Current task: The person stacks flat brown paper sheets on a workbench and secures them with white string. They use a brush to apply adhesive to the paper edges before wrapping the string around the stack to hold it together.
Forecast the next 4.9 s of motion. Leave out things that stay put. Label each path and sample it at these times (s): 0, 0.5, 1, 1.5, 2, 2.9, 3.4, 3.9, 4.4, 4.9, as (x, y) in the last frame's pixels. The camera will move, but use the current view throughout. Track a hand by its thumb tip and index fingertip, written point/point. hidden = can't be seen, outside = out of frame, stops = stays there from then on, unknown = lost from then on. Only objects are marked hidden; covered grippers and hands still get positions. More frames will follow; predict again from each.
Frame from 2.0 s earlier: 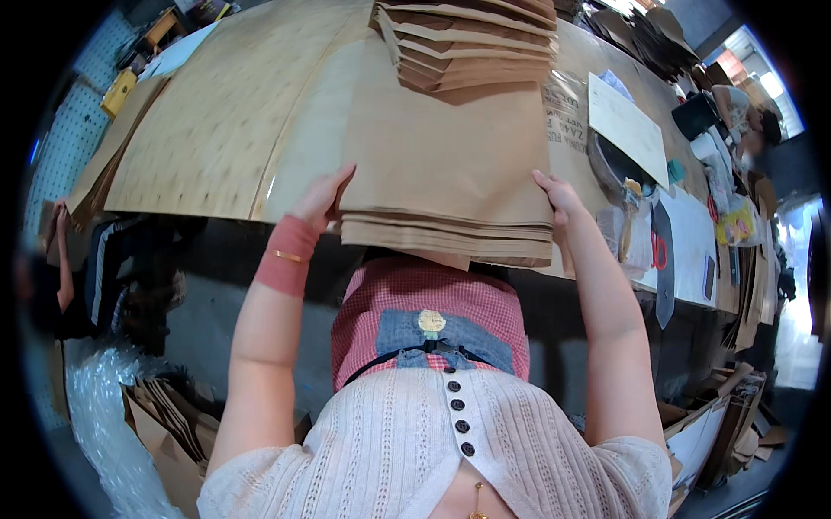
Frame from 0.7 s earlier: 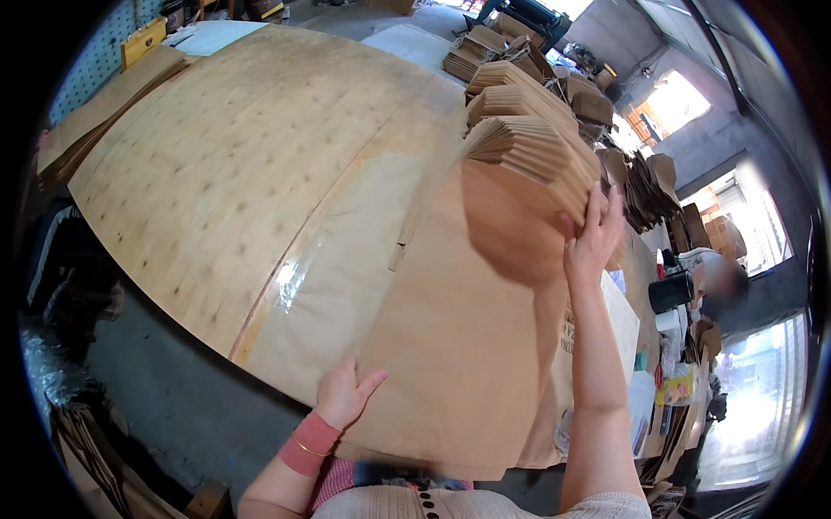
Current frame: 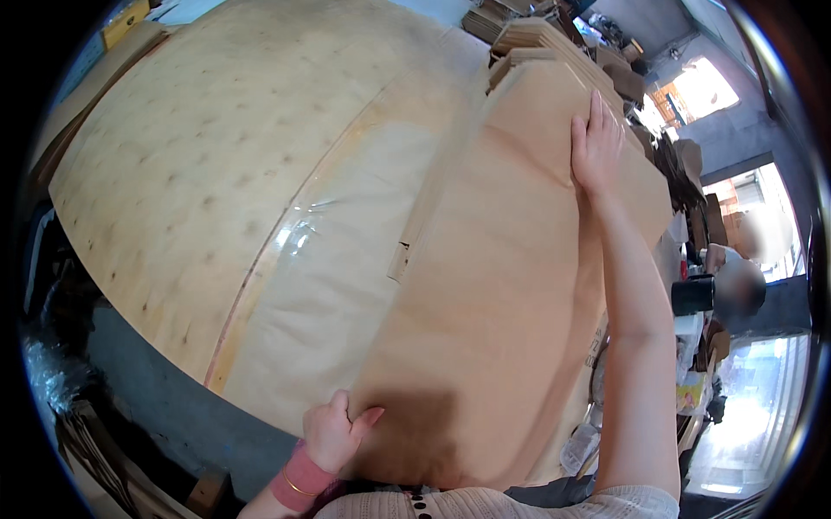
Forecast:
stack of flat brown paper bags: (487, 298) (505, 284) (531, 340) (490, 382) (491, 421) (488, 432) stops
flat brown paper bag: (487, 298) (499, 284) (520, 330) (489, 368) (494, 399) (488, 412) stops
left hand: (379, 411)/(348, 407) (369, 404)/(336, 399) (369, 373)/(337, 365) (348, 350)/(323, 337) (357, 393)/(339, 355) (374, 461)/(388, 417) outside outside outside (463, 518)/outside
right hand: (573, 119)/(595, 92) (561, 115)/(583, 92) (600, 186)/(633, 146) (519, 445)/(536, 423) (502, 456)/(534, 436) (487, 470)/(516, 445) (486, 466)/(519, 443) (488, 481)/(520, 464) outside outside

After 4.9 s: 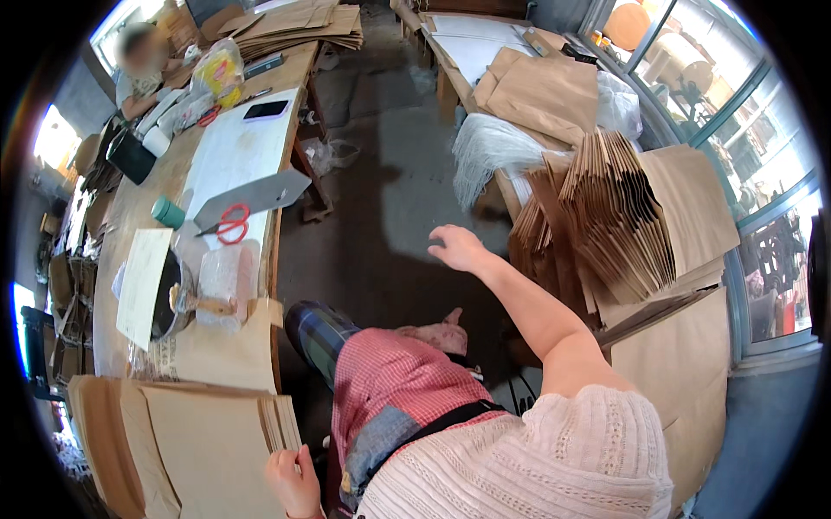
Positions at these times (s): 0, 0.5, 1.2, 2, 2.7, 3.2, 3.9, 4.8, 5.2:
pile of creased brown paper bags: (543, 93) (543, 93) (534, 89) (522, 77) (513, 77) stops
bundle of white strings: (496, 149) (496, 149) (496, 149) (496, 149) (496, 149) (496, 149) (499, 153) (510, 166) (512, 165)
left hand: (301, 450)/(297, 463) (257, 338)/(236, 318) (275, 375)/(262, 378) (265, 377)/(261, 378) (264, 374)/(259, 378) (265, 372)/(259, 372) (265, 386)/(258, 390) (270, 386)/(264, 388) (271, 381)/(264, 388)
right hand: (431, 251)/(434, 241) (523, 131)/(522, 136) (556, 136)/(553, 134) (534, 115)/(534, 119) (563, 154)/(587, 178) (549, 159)/(565, 190) (562, 187)/(564, 183) (562, 176)/(578, 180) (564, 176)/(582, 181)

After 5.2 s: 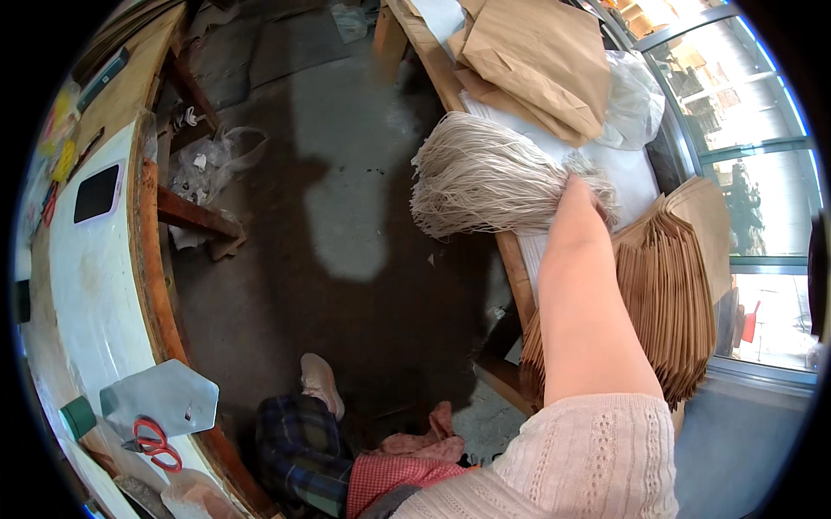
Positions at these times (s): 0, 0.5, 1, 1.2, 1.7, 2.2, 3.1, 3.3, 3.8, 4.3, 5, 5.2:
bundle of white strings: (496, 175) (497, 178) (493, 175) (495, 174) (523, 176) (498, 166) (554, 25) (527, 21) (403, 56) (232, 460) hidden outside
right hand: (562, 191)/(582, 197) (560, 192)/(584, 198) (560, 189)/(588, 196) (562, 188)/(592, 195) (588, 203)/(611, 210) (596, 156)/(582, 140) unknown

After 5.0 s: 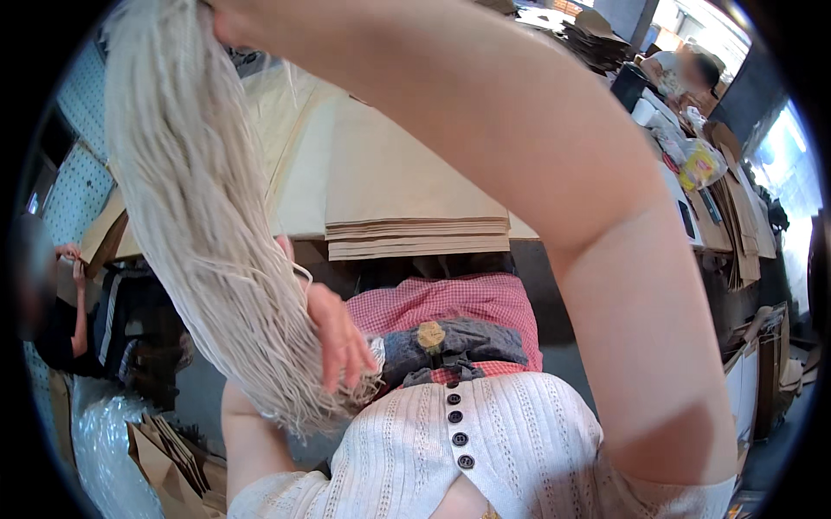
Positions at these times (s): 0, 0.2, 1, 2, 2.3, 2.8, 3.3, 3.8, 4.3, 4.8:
bundle of white strings: (208, 214) (258, 239) (435, 322) (428, 334) stops
wooden-handled glue brush: (554, 178) (554, 178) (554, 178) (564, 161) (561, 140) (569, 136) (434, 172) (380, 195) (444, 191) (550, 139)
left hand: (274, 256)/(327, 376) (266, 317)/(309, 369) (350, 293)/(343, 305) (372, 312)/(370, 296) (367, 322)/(363, 313) (360, 319)/(365, 311) (327, 293)/(329, 291) (342, 269)/(336, 267) (342, 269)/(338, 264) (326, 272)/(327, 269)

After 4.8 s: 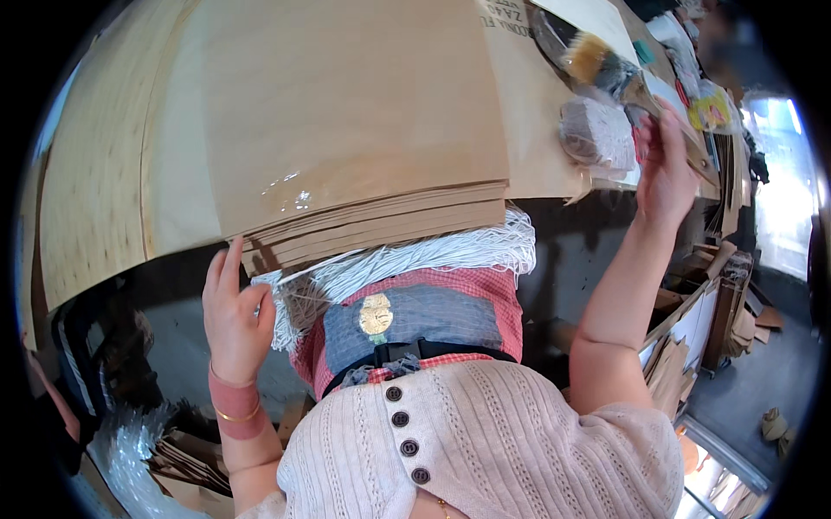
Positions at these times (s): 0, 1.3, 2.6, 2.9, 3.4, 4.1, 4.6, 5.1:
flat brown paper bag: (351, 88) (351, 88) (329, 76) (336, 79) (342, 78) (334, 57) (137, 152) (125, 169)
wooden-handled glue brush: (636, 97) (616, 148) stops
single white string: (318, 265) (355, 169) hidden (520, 205) (520, 205) (483, 163) (328, 198) (199, 249)
left hand: (259, 294)/(258, 289) (216, 210)/(216, 213) (250, 207)/(241, 206) (266, 201)/(251, 175) (245, 214)/(208, 185) (245, 210)/(209, 185) (65, 306)/(39, 293) (106, 280)/(83, 273)
right hand: (648, 112)/(642, 102) (482, 154)/(485, 152) (456, 145)/(465, 146) (445, 146)/(454, 125) (464, 169)/(503, 136) (500, 157)/(503, 135) (269, 158)/(250, 131) (350, 239)/(344, 226)

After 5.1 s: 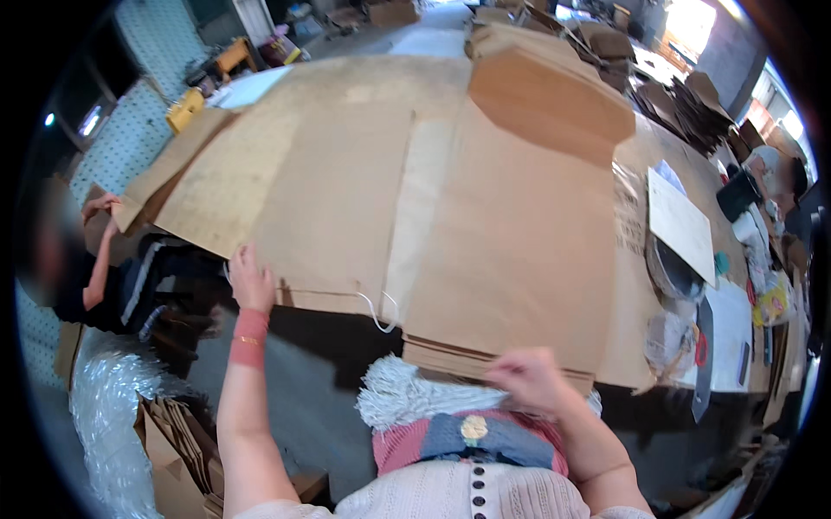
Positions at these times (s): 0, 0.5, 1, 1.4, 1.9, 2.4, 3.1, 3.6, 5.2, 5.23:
wooden-handled glue brush: (682, 359) (687, 343) (627, 385) (485, 326) (590, 340) (530, 351) (699, 315) (675, 333) stops
single white string: hidden hidden hidden (465, 367) (475, 374) (460, 366) (464, 370) (461, 436) (514, 338) (514, 338)
left hand: (264, 269)/(250, 246) (463, 412)/(468, 403) (431, 411)/(433, 405) (436, 356)/(432, 341) (429, 359)/(427, 356) (427, 356)/(424, 355) (428, 359)/(423, 362) (416, 427)/(408, 420) (431, 339)/(449, 323) (433, 340)/(449, 323)
right hand: (496, 369)/(496, 359) (681, 369)/(680, 348) (630, 372)/(633, 375) (479, 316)/(486, 325) (587, 324)/(594, 337) (508, 345)/(517, 342) (695, 322)/(697, 309) (524, 439)/(516, 430) (589, 351)/(595, 352) (587, 350)/(588, 351)

